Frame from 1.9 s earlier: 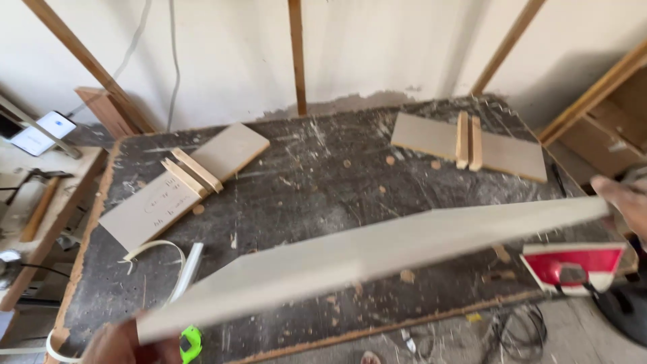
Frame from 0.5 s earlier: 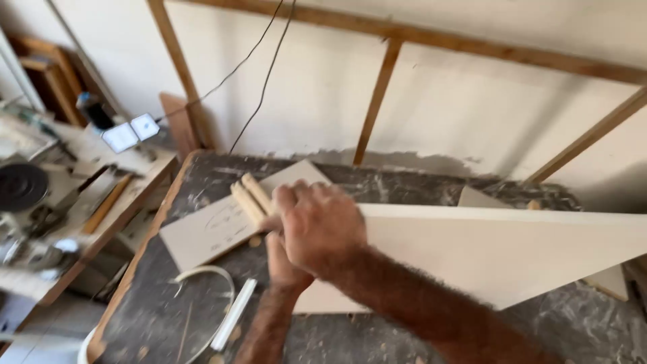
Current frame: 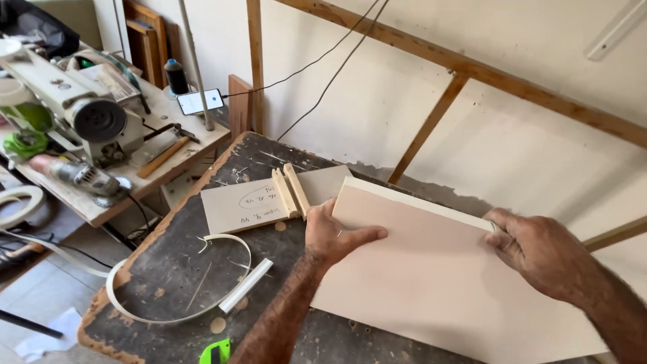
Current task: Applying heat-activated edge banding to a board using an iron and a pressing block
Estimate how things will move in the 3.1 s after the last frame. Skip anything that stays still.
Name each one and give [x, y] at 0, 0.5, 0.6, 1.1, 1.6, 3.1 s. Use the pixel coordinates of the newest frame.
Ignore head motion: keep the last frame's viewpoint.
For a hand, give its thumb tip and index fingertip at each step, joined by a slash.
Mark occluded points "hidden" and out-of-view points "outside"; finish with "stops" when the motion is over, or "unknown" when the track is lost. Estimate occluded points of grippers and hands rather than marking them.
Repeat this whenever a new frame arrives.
long white laminated board: [445, 268] [454, 298] [454, 297] [450, 297] [450, 303] [499, 293]
left hand: [386, 232]/[359, 222] [393, 249]/[363, 227] [384, 249]/[355, 226] [389, 250]/[357, 229] [393, 252]/[363, 231] [388, 255]/[370, 234]
right hand: [485, 237]/[485, 230] [363, 207]/[368, 216] [349, 205]/[360, 214] [379, 216]/[386, 222] [395, 226]/[403, 213] [286, 241]/[320, 174]

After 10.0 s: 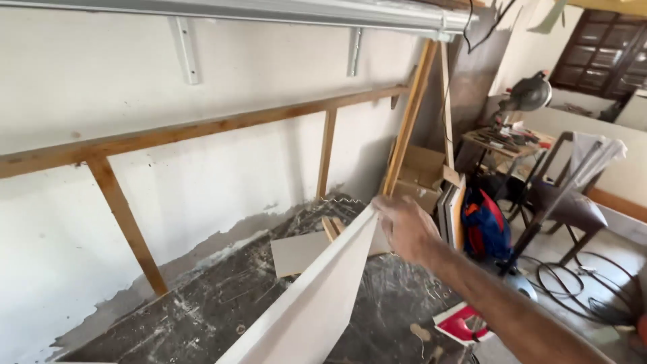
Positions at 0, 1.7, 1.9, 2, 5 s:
long white laminated board: [308, 308] hidden [282, 326] [292, 334] outside
folded piece of sandpaper: hidden [318, 258] [338, 227] [345, 234] [300, 282]
right hand: [377, 220]/[368, 220] [324, 287]/[310, 263] [361, 240]/[338, 232] [359, 243]/[344, 234] [286, 332]/[264, 325]

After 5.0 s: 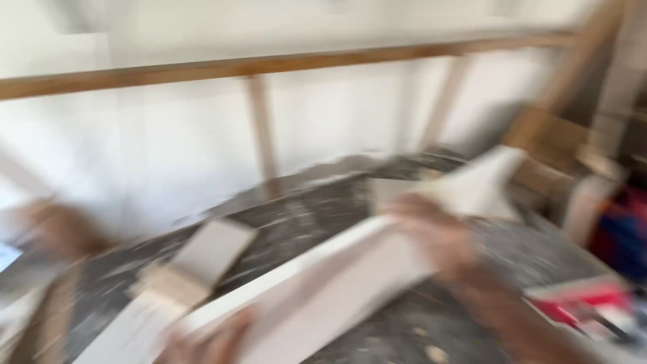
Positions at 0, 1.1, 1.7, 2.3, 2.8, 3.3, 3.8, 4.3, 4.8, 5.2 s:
long white laminated board: [349, 271] [358, 275] [359, 279] [354, 274] [349, 273] [348, 275] [341, 277] [340, 279] [333, 277] [342, 266]
folded piece of sandpaper: [430, 192] [451, 208] [460, 203] [456, 210] [457, 202] [434, 214] [410, 225] [404, 230] [401, 224] [301, 282]
left hand: [308, 352]/[293, 346] [272, 323]/[257, 319] [269, 316]/[241, 310] [272, 316]/[239, 305] [271, 312]/[249, 309] [273, 311]/[241, 306] [271, 323]/[270, 315] [280, 313]/[246, 304] [280, 314]/[265, 305] [277, 314]/[270, 302]
right hand: [409, 228]/[389, 219] [407, 241]/[399, 223] [430, 224]/[425, 210] [433, 231]/[415, 211] [436, 223]/[416, 207] [438, 203]/[418, 195] [381, 250]/[371, 240] [388, 258]/[370, 235] [386, 247]/[365, 232] [301, 358]/[287, 289]

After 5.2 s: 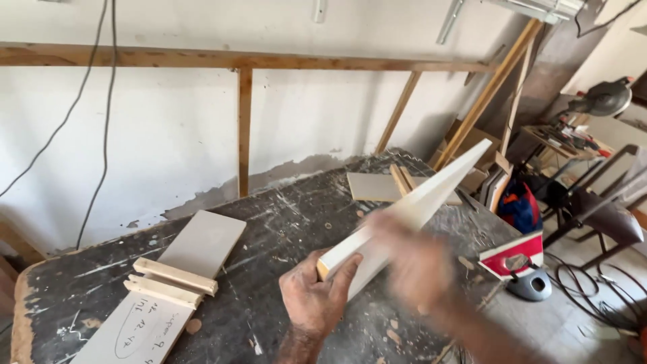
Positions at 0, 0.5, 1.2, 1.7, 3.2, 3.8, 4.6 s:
long white laminated board: [404, 214] [380, 233] [400, 221] [425, 205] [423, 214] [418, 213] [393, 247]
folded piece of sandpaper: [402, 214] [422, 208] [348, 237] [363, 252] [356, 244] [345, 249] [389, 220]
left hand: [354, 258]/[337, 255] [356, 254]/[335, 259] [332, 259]/[334, 269] [359, 259]/[344, 259] [353, 255]/[336, 273] [348, 252]/[324, 283] [354, 252]/[340, 255]
right hand: [416, 265]/[384, 225] [401, 226]/[381, 211] [329, 283]/[315, 279] [363, 271]/[342, 250] [361, 270]/[339, 262] [353, 276]/[326, 268] [387, 240]/[367, 224]

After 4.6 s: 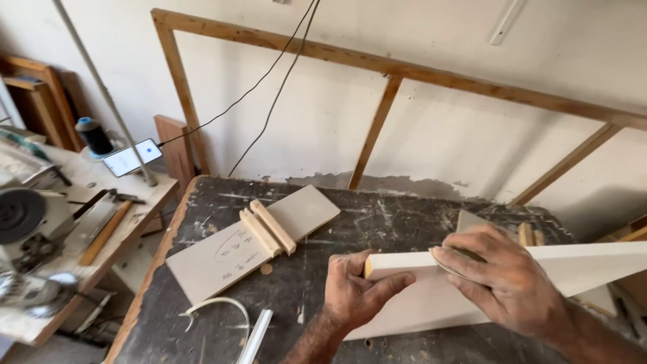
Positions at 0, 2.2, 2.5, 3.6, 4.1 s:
long white laminated board: [460, 293] [464, 280] [507, 267] [487, 269] [499, 268]
folded piece of sandpaper: [463, 259] [514, 254] [509, 262] hidden hidden
left hand: [411, 274]/[398, 271] [391, 289]/[380, 280] [396, 287]/[376, 291] [396, 296]/[365, 303] [397, 300]/[358, 304]
right hand: [451, 278]/[435, 251] [482, 276]/[479, 249] [459, 284]/[446, 261] [451, 303]/[457, 260] [469, 304]/[469, 260]

